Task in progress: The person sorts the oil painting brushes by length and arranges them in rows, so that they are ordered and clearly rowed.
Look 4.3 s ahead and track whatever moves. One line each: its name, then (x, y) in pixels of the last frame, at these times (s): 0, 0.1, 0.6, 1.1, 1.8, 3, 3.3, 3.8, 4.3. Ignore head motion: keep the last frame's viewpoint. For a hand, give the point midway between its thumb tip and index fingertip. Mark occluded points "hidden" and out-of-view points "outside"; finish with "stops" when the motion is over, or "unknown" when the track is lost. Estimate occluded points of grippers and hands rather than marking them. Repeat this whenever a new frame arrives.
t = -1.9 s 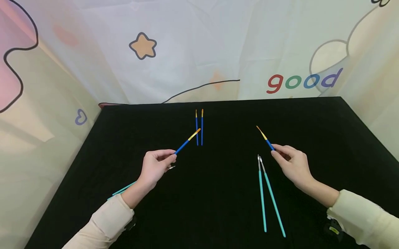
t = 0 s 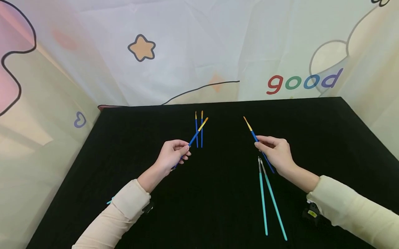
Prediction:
short blue paintbrush: (191, 142) (191, 142) (196, 139) (195, 137) (197, 134) (203, 127) (204, 126) (208, 125) (208, 124)
short blue paintbrush: (259, 145) (257, 143) (251, 141) (248, 138) (244, 134) (235, 127) (231, 126) (226, 124) (221, 124)
left hand: (192, 145) (193, 145) (198, 143) (199, 140) (200, 137) (205, 129) (206, 128) (209, 127) (210, 126)
right hand: (253, 139) (253, 139) (247, 137) (244, 134) (242, 129) (233, 122) (231, 121) (226, 120) (221, 120)

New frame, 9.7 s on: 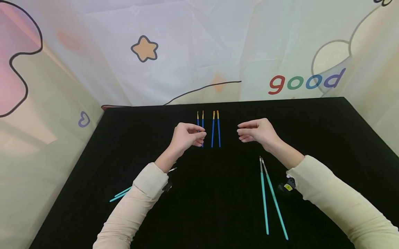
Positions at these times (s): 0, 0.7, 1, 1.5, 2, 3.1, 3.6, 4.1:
left hand: (207, 132) (204, 136) (202, 139) (195, 143) (187, 147) (172, 161) (165, 165) (158, 171)
right hand: (237, 128) (243, 134) (246, 136) (252, 138) (257, 143) (264, 158) (266, 161) (266, 166)

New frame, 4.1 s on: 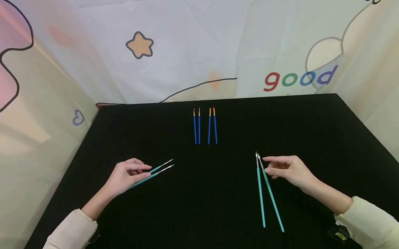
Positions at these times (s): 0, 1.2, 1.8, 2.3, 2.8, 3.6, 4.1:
long turquoise paintbrush: (270, 192) (270, 192) (275, 190) (276, 188) (276, 188) (281, 186) (283, 185)
right hand: (262, 162) (263, 170) (265, 172) (267, 172) (268, 172) (271, 174) (274, 172)

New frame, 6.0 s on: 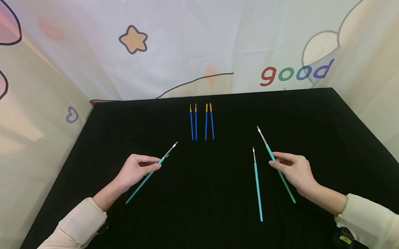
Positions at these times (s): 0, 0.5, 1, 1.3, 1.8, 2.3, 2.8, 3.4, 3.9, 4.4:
long turquoise paintbrush: (152, 172) (157, 172) (163, 171) (165, 172) (171, 173) (176, 174) (181, 173) (184, 172) (185, 174) (186, 177)
long turquoise paintbrush: (276, 165) (266, 165) (259, 165) (253, 165) (243, 169) (232, 169) (225, 168) (216, 169) (209, 170) (205, 173)
left hand: (166, 162) (169, 160) (174, 159) (176, 160) (180, 159) (184, 161) (187, 160) (190, 158) (191, 160) (192, 163)
right hand: (268, 155) (259, 157) (252, 157) (249, 158) (239, 161) (229, 162) (223, 161) (215, 160) (209, 161) (204, 162)

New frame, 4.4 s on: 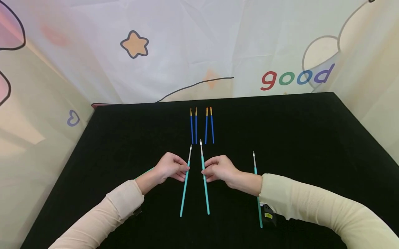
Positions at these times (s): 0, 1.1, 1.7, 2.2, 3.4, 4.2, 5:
long turquoise paintbrush: (204, 177) (198, 182) stops
left hand: (192, 166) (192, 165) (192, 166) (189, 164) (172, 164) (158, 165) (151, 162)
right hand: (204, 166) (199, 171) (200, 171) (208, 173) (225, 168) (241, 164) (253, 162)

